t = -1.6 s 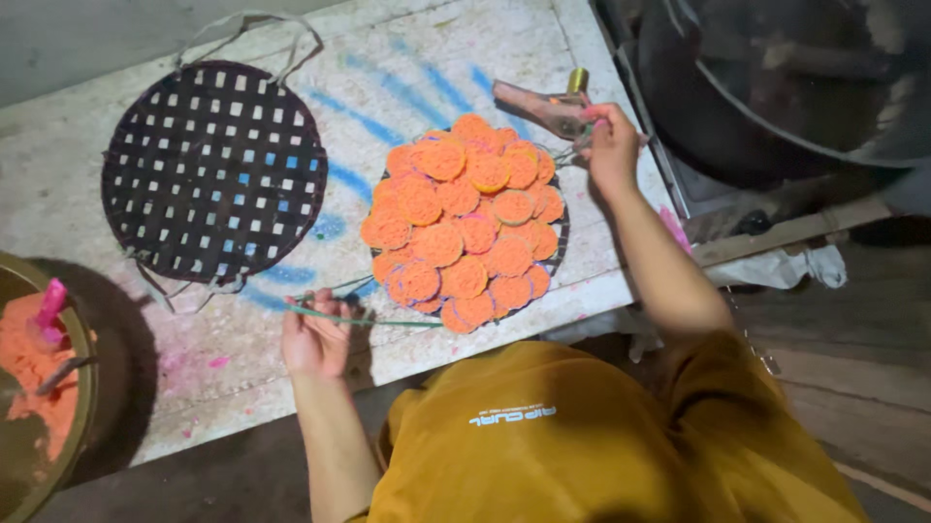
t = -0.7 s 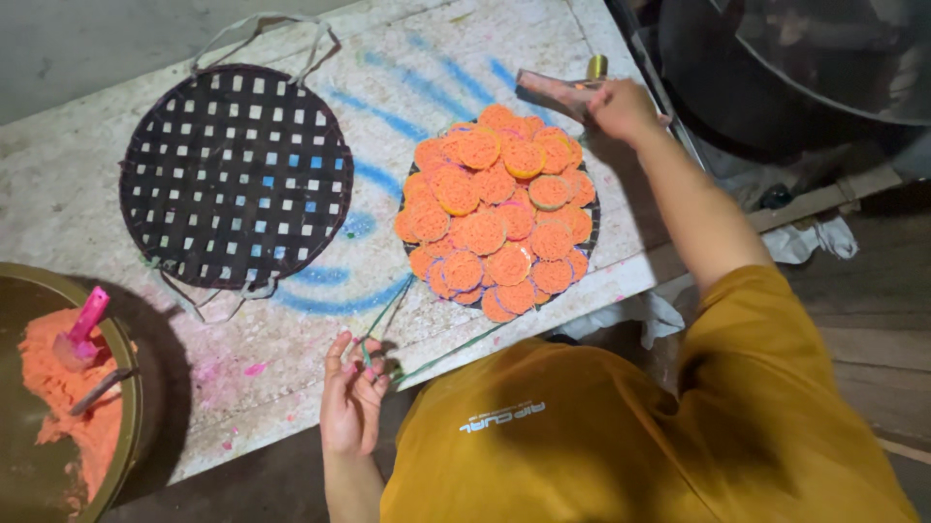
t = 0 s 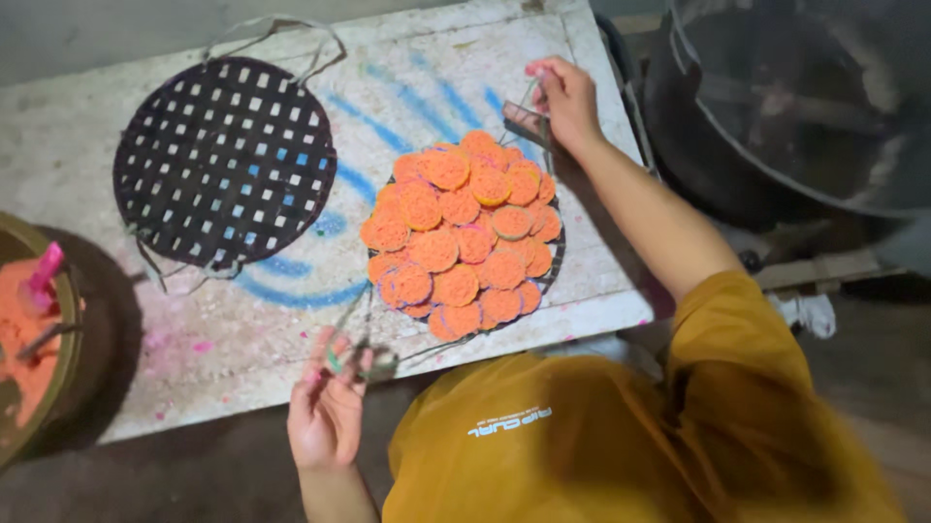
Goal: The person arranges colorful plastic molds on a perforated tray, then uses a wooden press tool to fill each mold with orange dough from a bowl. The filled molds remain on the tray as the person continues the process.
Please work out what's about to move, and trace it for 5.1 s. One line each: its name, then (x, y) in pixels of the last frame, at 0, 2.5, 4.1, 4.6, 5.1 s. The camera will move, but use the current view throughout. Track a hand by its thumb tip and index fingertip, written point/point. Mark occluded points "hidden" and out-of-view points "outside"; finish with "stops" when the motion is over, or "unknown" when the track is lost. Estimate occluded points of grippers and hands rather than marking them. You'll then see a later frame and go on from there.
tray of dough-filled molds: (463, 237) (877, 142) outside outside hidden
left hand: (311, 375)/(327, 339) outside (835, 111)/(848, 45) outside outside
right hand: (540, 73)/(526, 74) outside outside outside unknown

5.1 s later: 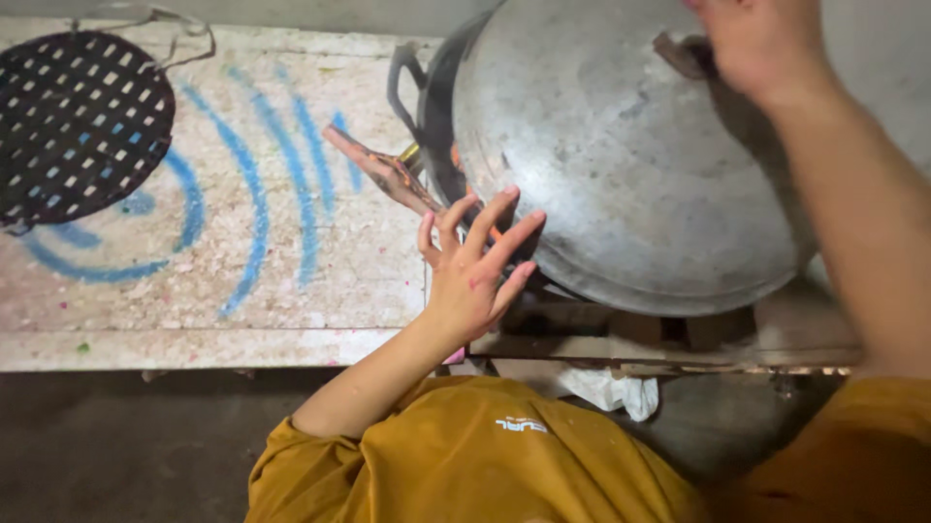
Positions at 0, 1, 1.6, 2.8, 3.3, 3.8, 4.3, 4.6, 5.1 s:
metal wok lid: (716, 153) (555, 169) hidden hidden hidden hidden hidden hidden hidden
black perforated round tray: (76, 128) (76, 128) (76, 128) (203, 248) (214, 252) stops
left hand: (531, 265)/(537, 219) (469, 272)/(458, 224) (56, 339)/(9, 318) (52, 336)/(48, 314) outside outside outside outside outside

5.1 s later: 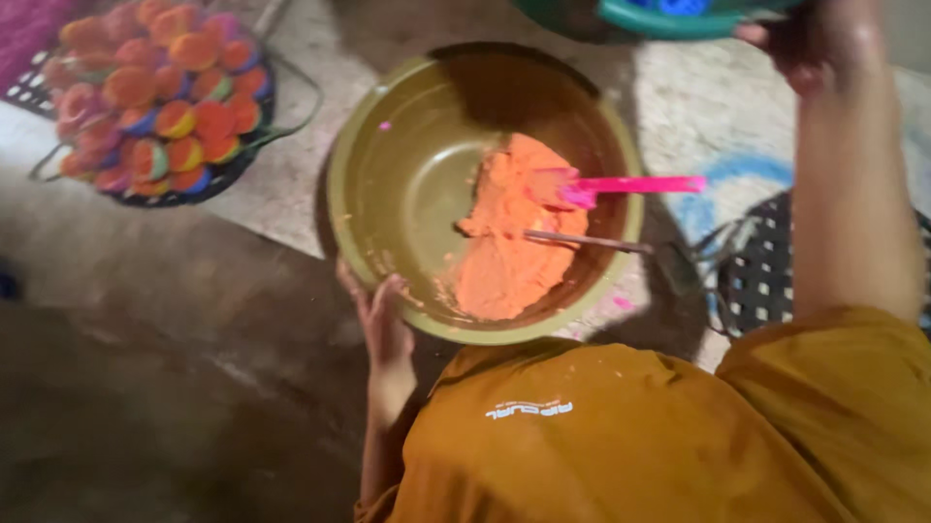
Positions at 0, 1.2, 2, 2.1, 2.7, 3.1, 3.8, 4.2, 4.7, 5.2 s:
olive basin of orange dough: (484, 193) (544, 188) stops
green basin of molds: (691, 12) (926, 109) stops
pink-topped stack of molds: hidden hidden hidden hidden outside (877, 325) (842, 286) (886, 305) (862, 273) (913, 282)
blue-topped stack of molds: hidden (803, 134) (811, 122) (820, 120) outside outside outside outside outside outside
left hand: (397, 281)/(348, 245) (788, 146)/(768, 93) (807, 98)/(756, 101) (814, 99)/(770, 97) outside outside/(905, 268) (802, 266)/(790, 234) (885, 306)/(871, 280) (861, 298)/(870, 262) (892, 311)/(889, 254)
right hand: outside (814, 183)/(807, 131) (769, 183)/(797, 100) (773, 174)/(805, 98) outside outside outside outside (912, 238)/(912, 221) (923, 226)/(918, 209)

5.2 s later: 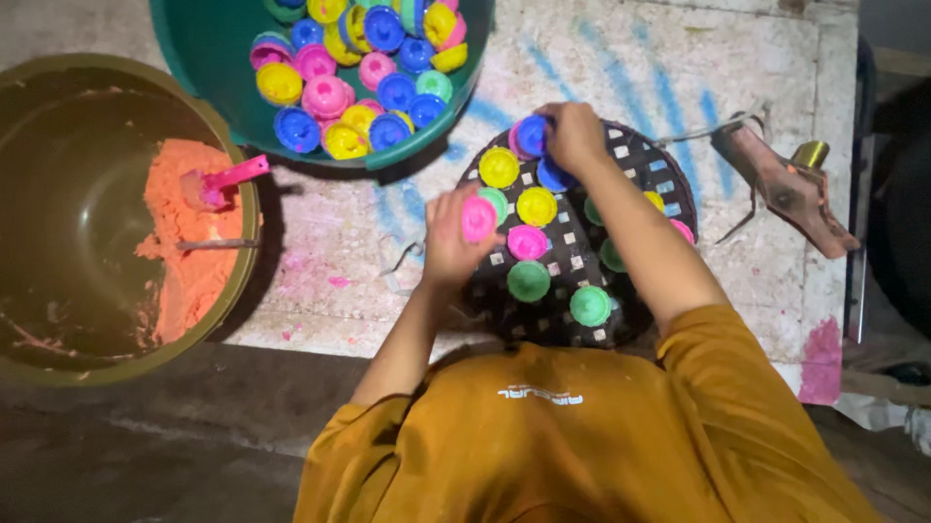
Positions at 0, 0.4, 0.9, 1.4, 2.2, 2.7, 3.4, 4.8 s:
pink-topped stack of molds: (477, 218) (487, 248) (553, 229) (583, 227) stops
blue-topped stack of molds: (532, 137) (567, 169) (610, 132) (615, 144) stops
yellow plastic mold: hidden hidden (568, 180) (568, 180) (550, 209) (551, 218) (547, 220) (566, 194)
mint green plastic mold: (595, 209) (595, 209) (595, 209) (595, 209) (595, 209) (595, 209) (595, 209) (623, 220)
left hand: (503, 240)/(474, 186) (500, 267)/(486, 223) (560, 249)/(555, 201) (579, 224)/(568, 163) (519, 188)/(555, 167) (521, 192)/(564, 176) (518, 198)/(561, 182) (565, 193)/(567, 191)
right hand: (550, 128)/(540, 111) (578, 161)/(582, 145) (618, 137)/(614, 131) (647, 148)/(648, 134) (550, 224)/(559, 195) (577, 226)/(567, 215) (673, 237)/(663, 214) (629, 208)/(629, 197)

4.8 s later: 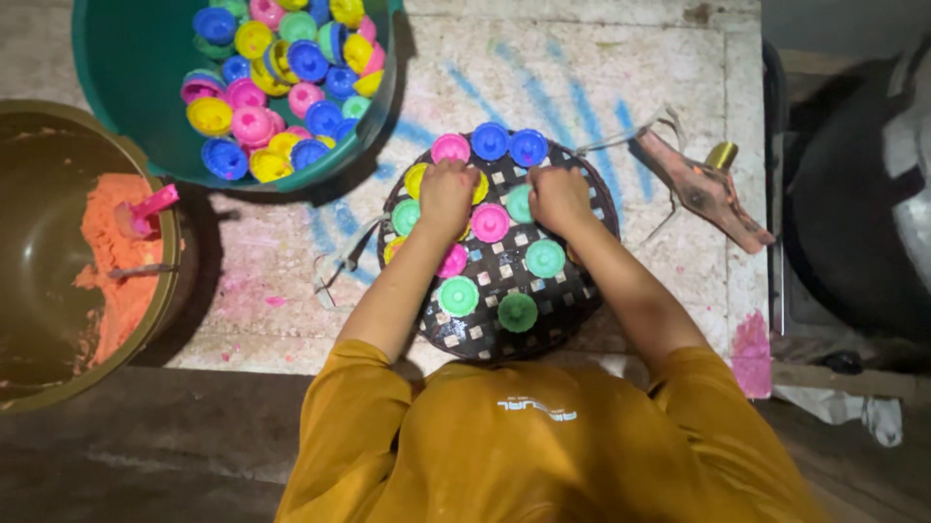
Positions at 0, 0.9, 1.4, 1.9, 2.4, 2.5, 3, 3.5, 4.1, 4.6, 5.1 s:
pink-topped stack of molds: (490, 222) (490, 207) (480, 202) (469, 197) stops
yellow plastic mold: (474, 186) (442, 170) stops
pink plastic mold: hidden (572, 231) (604, 183) (586, 206) (557, 199) stops
mint green plastic mold: (522, 203) (497, 165) (502, 164) (507, 164) (474, 165) stops
mint green plastic mold: (458, 296) (458, 296) (458, 296) (458, 296) (457, 289) (443, 282) (395, 285) (396, 277) (388, 262) stops
mint green plastic mold: (545, 259) (545, 259) (545, 259) (545, 259) (466, 239) (459, 235) (444, 224) stops
mint green plastic mold: (516, 312) (516, 312) (516, 312) (516, 312) (516, 312) (516, 312) (443, 286) (445, 302) (530, 260) (515, 219) (481, 215)
left hand: (468, 184)/(471, 182) (484, 205)/(495, 195) (545, 164)/(536, 123) (507, 188)/(504, 158) (464, 302)/(468, 276) (453, 303)/(454, 268) (412, 295)/(378, 253) (407, 276)/(393, 247) (469, 304)/(462, 244) (508, 254)/(493, 199) (263, 63)/(240, 56)
right hand: (529, 192)/(528, 182) (584, 224)/(580, 207) (611, 180)/(612, 173) (602, 217)/(606, 200) (473, 246)/(470, 233) (465, 244)/(461, 229) (441, 288)/(434, 259) (457, 277)/(454, 270) (537, 254)/(538, 242) (529, 229)/(534, 216) (294, 123)/(270, 79)

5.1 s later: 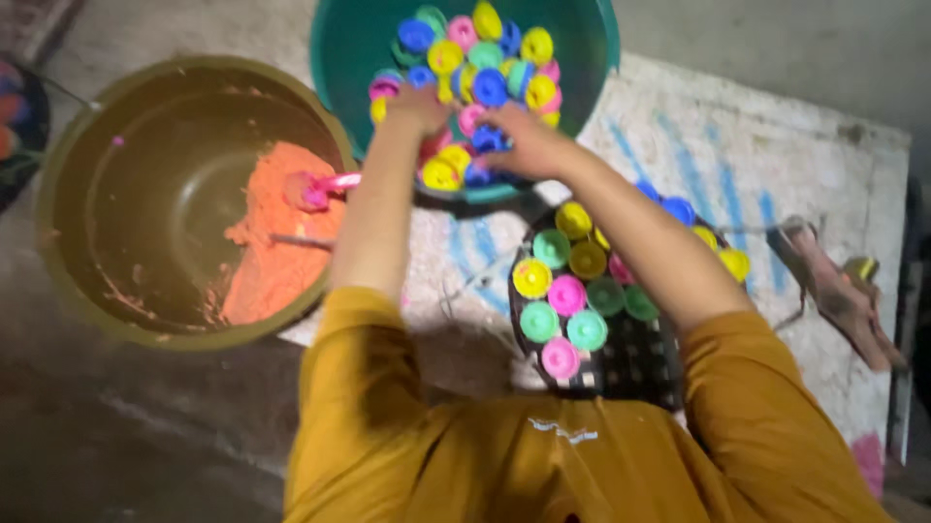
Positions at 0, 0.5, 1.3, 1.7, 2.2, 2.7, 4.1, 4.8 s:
handful of yellow and pink molds: (445, 166) (444, 166) (464, 147) (536, 119) (642, 344) (680, 336) hidden hidden
left hand: (462, 107)/(440, 95) (445, 147)/(425, 131) (463, 154)/(463, 137) (524, 121)/(524, 91) (625, 354)/(611, 313) (606, 375)/(617, 327) (634, 335)/(639, 332) (657, 356)/(668, 338)
right hand: (482, 168)/(476, 125) (446, 195)/(444, 155) (487, 151)/(487, 149) (572, 133)/(570, 127) (658, 362)/(661, 350) (672, 309)/(670, 308) (677, 326)/(675, 316) (681, 311)/(682, 292)

